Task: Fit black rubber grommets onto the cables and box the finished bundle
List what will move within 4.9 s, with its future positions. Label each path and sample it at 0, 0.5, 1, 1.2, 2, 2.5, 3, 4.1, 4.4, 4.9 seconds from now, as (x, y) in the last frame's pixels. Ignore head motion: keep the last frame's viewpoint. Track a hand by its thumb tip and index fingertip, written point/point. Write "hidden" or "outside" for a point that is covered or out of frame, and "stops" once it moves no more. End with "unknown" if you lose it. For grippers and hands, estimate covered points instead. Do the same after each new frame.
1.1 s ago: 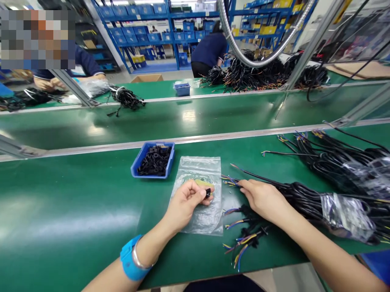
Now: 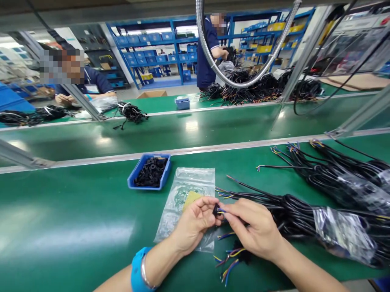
black cable bundle with plastic wrap: (314, 222) (313, 222) (318, 224) (320, 223) (322, 217) (318, 215) (315, 216) (313, 219) stops
black rubber grommet: (216, 210) (216, 212) (221, 208) (224, 208) (239, 209) (246, 216) (243, 209) (243, 215) (243, 209) (241, 210)
left hand: (217, 219)/(217, 203) (217, 223)/(215, 206) (226, 217)/(220, 201) (235, 217)/(226, 200) (241, 212)/(235, 203) (252, 227)/(245, 214) (250, 214)/(241, 211) (240, 216)/(234, 203) (231, 202)/(232, 198) (235, 210)/(229, 194)
right hand: (229, 216)/(221, 209) (226, 215)/(221, 212) (248, 207)/(244, 204) (250, 212)/(246, 211) (252, 214)/(246, 211) (254, 221)/(257, 233) (251, 213)/(246, 215) (251, 212)/(247, 215) (249, 210)/(245, 210) (249, 213)/(244, 210)

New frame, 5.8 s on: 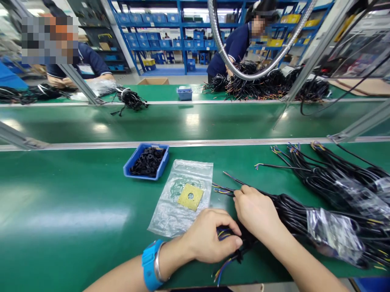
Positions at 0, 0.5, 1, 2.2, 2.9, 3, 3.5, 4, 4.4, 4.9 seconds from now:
black rubber grommet: hidden hidden hidden (190, 189) (203, 195) (205, 196) (225, 199) stops
yellow square sponge: (190, 196) (190, 196) (190, 196) (190, 196) (200, 194) (198, 194) (190, 195) stops
left hand: (238, 241)/(241, 237) (224, 208)/(224, 210) (230, 196)/(229, 197) (190, 190)/(192, 187) (198, 203)/(198, 205) (201, 200)/(203, 204) (228, 205)/(223, 194) stops
right hand: (238, 196)/(237, 200) (237, 195)/(237, 200) (235, 202)/(231, 202) (237, 209)/(234, 210) (235, 204)/(229, 202) (237, 202)/(231, 200) (238, 204)/(230, 201) (236, 205)/(228, 202) (234, 207)/(226, 200) (235, 205)/(227, 198)

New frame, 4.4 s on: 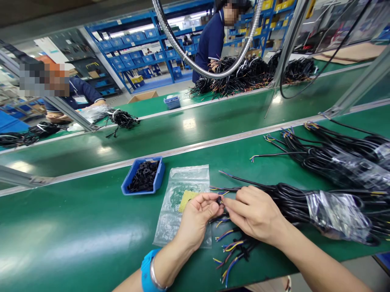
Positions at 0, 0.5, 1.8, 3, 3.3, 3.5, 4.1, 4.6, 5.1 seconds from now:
black cable bundle with plastic wrap: (307, 208) (308, 208) (310, 208) (307, 205) (307, 206) (306, 205) (304, 207) (298, 204) (329, 207)
black rubber grommet: (219, 201) (219, 201) hidden (238, 200) (240, 202) (241, 204) (239, 204) hidden hidden
left hand: (222, 205)/(217, 198) (221, 206)/(216, 198) (232, 195)/(228, 195) (239, 198)/(232, 198) (245, 209)/(236, 203) (249, 213)/(240, 207) (234, 203)/(228, 194) (236, 215)/(241, 209) (293, 194)/(279, 178)
right hand: (230, 206)/(223, 201) (231, 205)/(223, 198) (244, 201)/(242, 199) (242, 199)/(242, 203) (248, 201)/(247, 211) (249, 205)/(248, 215) (247, 203)/(246, 212) (289, 220)/(277, 175) (322, 215)/(325, 179)

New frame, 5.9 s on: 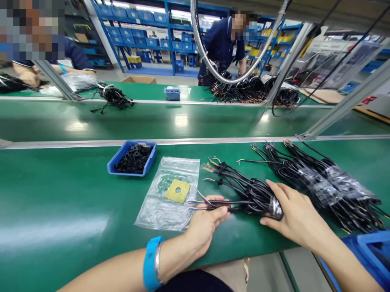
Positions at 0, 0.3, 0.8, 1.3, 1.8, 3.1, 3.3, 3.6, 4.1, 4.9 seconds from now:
black cable bundle with plastic wrap: (263, 199) (269, 201) (268, 203) (270, 203) (268, 201) (270, 200) (271, 200) (273, 201) (267, 200) (268, 199)
black rubber grommet: hidden hidden hidden hidden hidden (183, 192) (185, 191) (188, 190) (191, 206) (193, 208)
left hand: (229, 210)/(222, 203) (226, 210)/(220, 199) (221, 227)/(222, 212) (136, 165)/(136, 157) (130, 158)/(130, 159) (178, 193)/(184, 192) (182, 200)/(196, 196) (185, 191)/(195, 178) (188, 214)/(193, 197) (193, 217)/(195, 198)
right hand: (261, 216)/(269, 185) (237, 212)/(232, 205) (223, 208)/(233, 202) (231, 193)/(232, 184) (231, 201)/(227, 200) (210, 229)/(207, 223) (211, 230)/(207, 223) (215, 227)/(207, 219) (204, 208)/(197, 207) (203, 216)/(200, 206)

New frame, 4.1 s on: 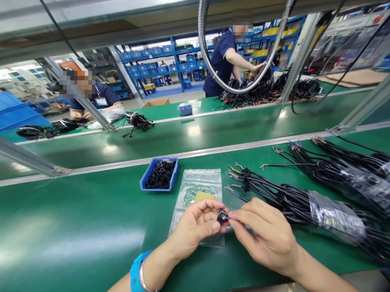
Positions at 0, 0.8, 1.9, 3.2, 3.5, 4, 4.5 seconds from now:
black rubber grommet: (222, 217) (225, 219) (253, 229) (258, 233) (258, 232) (258, 227) (256, 231)
left hand: (221, 226)/(223, 207) (227, 229)/(225, 208) (259, 237)/(258, 223) (267, 239)/(264, 224) (271, 243)/(263, 223) (252, 236)/(248, 220) (246, 229)/(245, 227)
right hand: (237, 219)/(230, 218) (236, 228)/(232, 217) (265, 232)/(259, 237) (265, 235)/(270, 246) (262, 233)/(269, 244) (265, 231)/(258, 229) (263, 234)/(256, 229)

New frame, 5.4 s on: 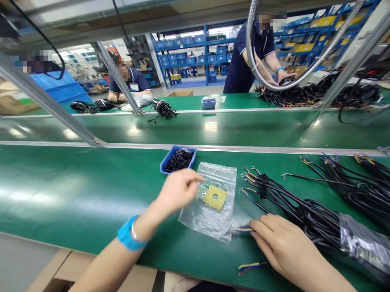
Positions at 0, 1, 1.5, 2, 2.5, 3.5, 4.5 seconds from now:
black cable bundle with plastic wrap: (338, 233) (345, 230) (346, 230) (346, 231) (357, 232) (351, 230) (348, 224)
black rubber grommet: hidden (223, 191) (224, 198) (234, 205) (248, 214) (253, 223) (272, 227)
yellow square sponge: (215, 197) (225, 199) (223, 198) (226, 198) (218, 195) stops
left hand: (194, 182)/(204, 182) (228, 193)/(224, 192) (224, 199)/(226, 195) (224, 201)/(221, 206) (249, 214)/(238, 213) (255, 233)/(247, 215) (278, 236)/(274, 219)
right hand: (257, 231)/(251, 230) (262, 238)/(256, 229) (262, 237)/(256, 229) (260, 238)/(252, 229) (266, 224)/(261, 218) (259, 233)/(259, 220) (283, 232)/(278, 226)

